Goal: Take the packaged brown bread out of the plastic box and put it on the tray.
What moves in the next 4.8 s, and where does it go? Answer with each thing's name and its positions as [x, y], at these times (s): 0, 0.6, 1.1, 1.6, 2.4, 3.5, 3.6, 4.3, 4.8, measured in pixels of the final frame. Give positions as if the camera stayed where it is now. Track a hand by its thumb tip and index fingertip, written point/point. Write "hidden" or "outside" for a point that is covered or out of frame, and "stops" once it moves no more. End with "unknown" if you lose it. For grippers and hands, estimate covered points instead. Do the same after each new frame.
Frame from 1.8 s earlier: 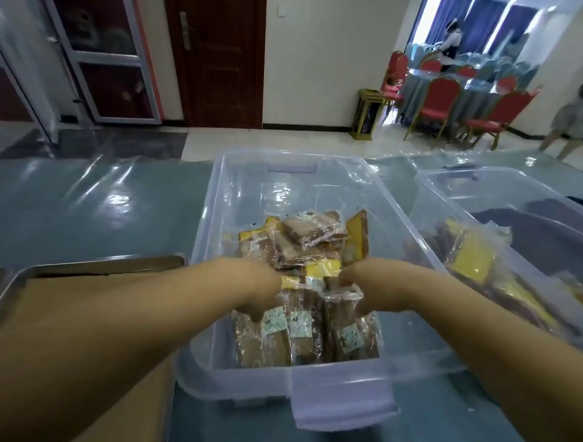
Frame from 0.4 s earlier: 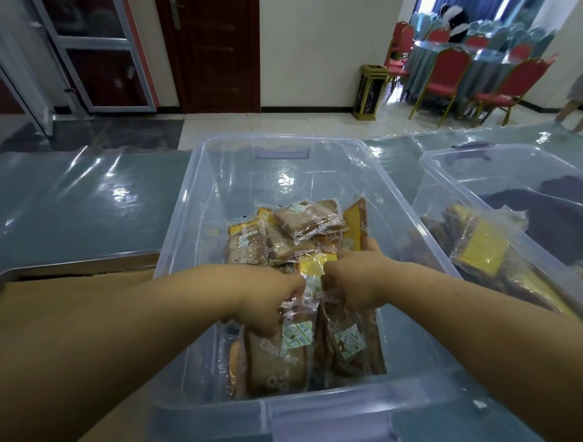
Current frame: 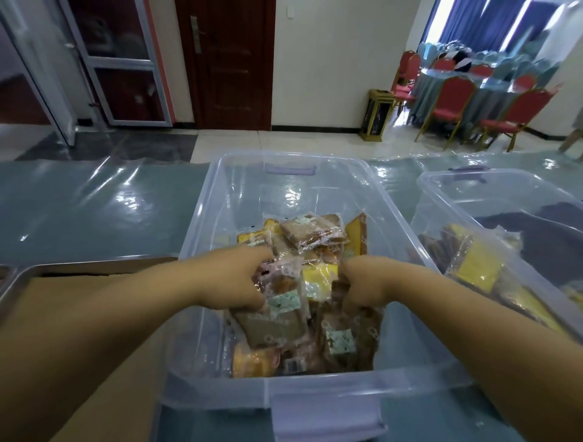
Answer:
bunch of brown bread packets: [273, 310] [29, 220] outside [56, 273] [115, 275] hidden hidden [109, 288] [109, 288]
bunch of brown bread packets: [348, 333] [208, 207] outside [96, 265] [147, 275] [150, 280] stops
bunch of brown bread packets: [273, 241] [273, 241] [273, 241] [273, 241] [273, 241] [273, 241] [273, 241] [273, 241] [287, 247]
left hand: [266, 302]/[274, 274] [43, 248]/[20, 194] outside [85, 292]/[72, 272] [131, 308]/[133, 281] outside/[10, 307] [25, 330]/[75, 293] [265, 269]/[263, 252] [264, 254]/[267, 248]
right hand: [341, 306]/[347, 292] [233, 212]/[261, 195] outside/[8, 288] [107, 275]/[121, 265] [158, 299]/[161, 270] [38, 316]/[65, 254] [123, 297]/[143, 243] [321, 224]/[325, 221] [320, 235]/[307, 226]

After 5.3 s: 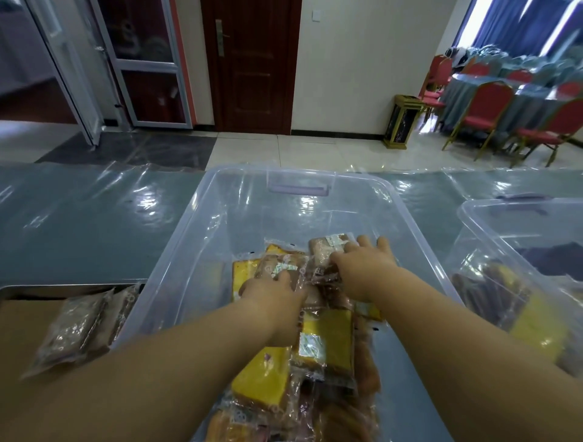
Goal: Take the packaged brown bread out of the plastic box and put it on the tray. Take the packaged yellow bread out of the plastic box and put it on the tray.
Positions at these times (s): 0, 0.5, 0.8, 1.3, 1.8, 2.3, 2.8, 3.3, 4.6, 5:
bunch of brown bread packets: [282, 272] [277, 267] [298, 264] [136, 190] outside outside [3, 325] [12, 327] [14, 308] [14, 308]
bunch of brown bread packets: [330, 253] [327, 250] [326, 246] [293, 194] outside outside [6, 325] [45, 323] hidden [60, 308]
left hand: [289, 320]/[298, 290] [281, 298]/[294, 287] [285, 260]/[281, 265] [84, 174]/[95, 183] outside outside outside outside outside [238, 380]/[242, 336]
right hand: [346, 277]/[334, 257] [345, 272]/[333, 251] [352, 238]/[350, 234] [320, 162]/[327, 199] outside outside outside outside/[36, 327] outside/[33, 385] [331, 414]/[326, 330]

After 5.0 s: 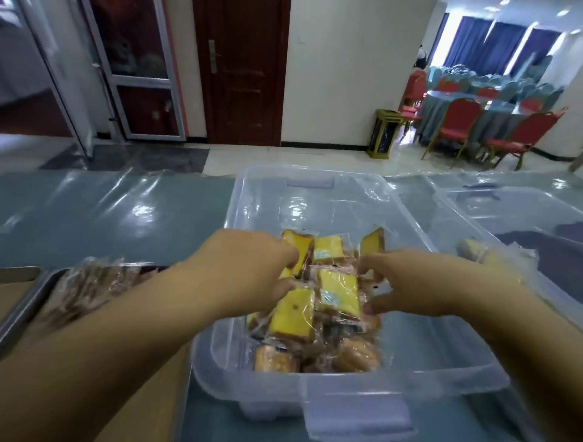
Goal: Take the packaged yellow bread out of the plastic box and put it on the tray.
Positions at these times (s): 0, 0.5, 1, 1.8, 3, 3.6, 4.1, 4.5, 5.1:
bunch of yellow bread packets: [291, 314] [291, 314] [291, 314] [280, 323] [307, 234] outside outside outside outside
bunch of yellow bread packets: [338, 292] [338, 292] [333, 298] [346, 273] [365, 228] [177, 238] outside outside outside
left hand: [302, 278]/[298, 260] [271, 265]/[288, 258] [280, 273]/[286, 273] [296, 313]/[297, 283] [321, 237]/[304, 202] outside outside outside outside
right hand: [356, 309]/[347, 265] [338, 283]/[329, 258] [340, 292]/[335, 268] [355, 250]/[354, 248] [372, 210]/[373, 198] [180, 239]/[187, 208] outside outside outside

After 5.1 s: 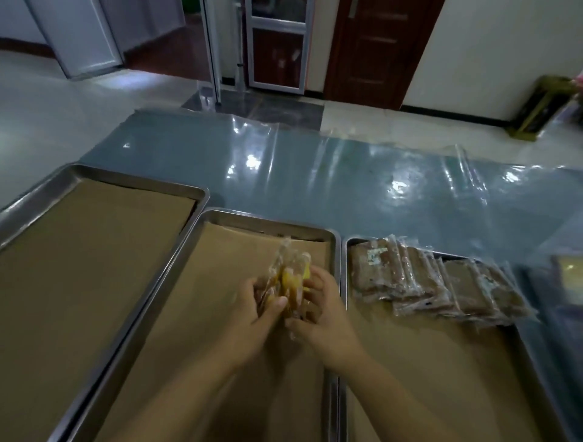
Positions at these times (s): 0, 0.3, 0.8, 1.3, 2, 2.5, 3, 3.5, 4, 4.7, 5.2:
bunch of yellow bread packets: [276, 283] [289, 315] [301, 281] [293, 250] [285, 257] stops
bunch of yellow bread packets: [299, 281] [322, 317] [332, 282] [325, 248] stops
left hand: [284, 300]/[271, 284] [292, 380]/[295, 307] [287, 321]/[301, 286] [297, 277]/[292, 253] [299, 321]/[302, 295] outside/[506, 390] outside outside outside outside outside
right hand: [286, 327]/[300, 271] [296, 366]/[310, 303] [318, 319]/[327, 267] [330, 275]/[330, 237] [366, 334]/[364, 296] outside/[579, 399] outside outside outside outside outside

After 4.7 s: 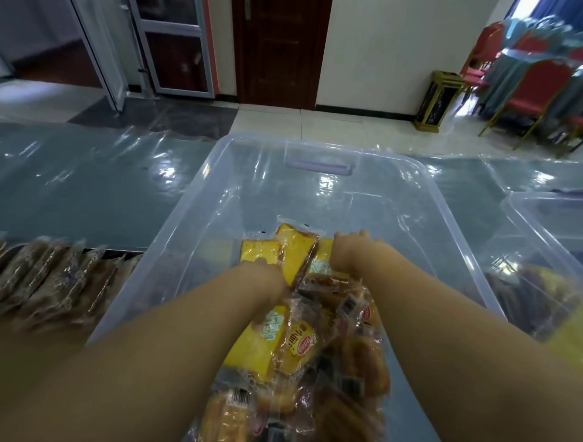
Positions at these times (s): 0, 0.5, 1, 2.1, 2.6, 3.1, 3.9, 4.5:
bunch of yellow bread packets: [260, 337] [260, 274] [260, 285] [197, 265] hidden hidden outside outside
bunch of yellow bread packets: [322, 258] [335, 257] [303, 265] [336, 200] outside outside outside outside
left hand: [259, 324]/[277, 291] [251, 255]/[263, 236] [255, 270]/[273, 232] [191, 277]/[169, 218] unknown
right hand: [345, 257]/[343, 242] [342, 250]/[349, 231] [313, 247]/[312, 229] [356, 207]/[361, 168] unknown

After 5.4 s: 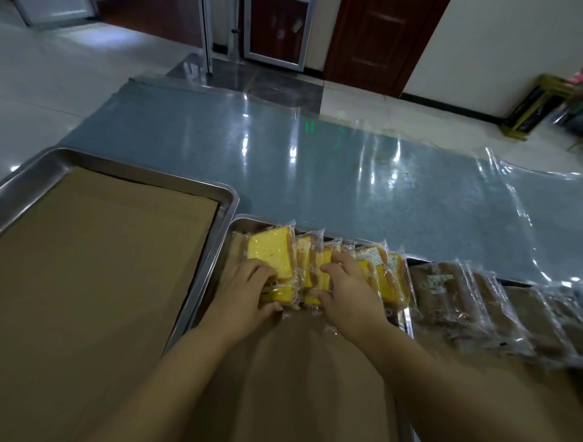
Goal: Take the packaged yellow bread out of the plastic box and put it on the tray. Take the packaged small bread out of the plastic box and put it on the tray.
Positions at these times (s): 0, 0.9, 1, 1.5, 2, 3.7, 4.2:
left hand: [283, 303]/[278, 268] outside/[375, 398] outside/[425, 439] outside outside outside outside
right hand: [313, 286]/[320, 259] [457, 439]/[452, 401] outside/[508, 435] outside outside outside outside

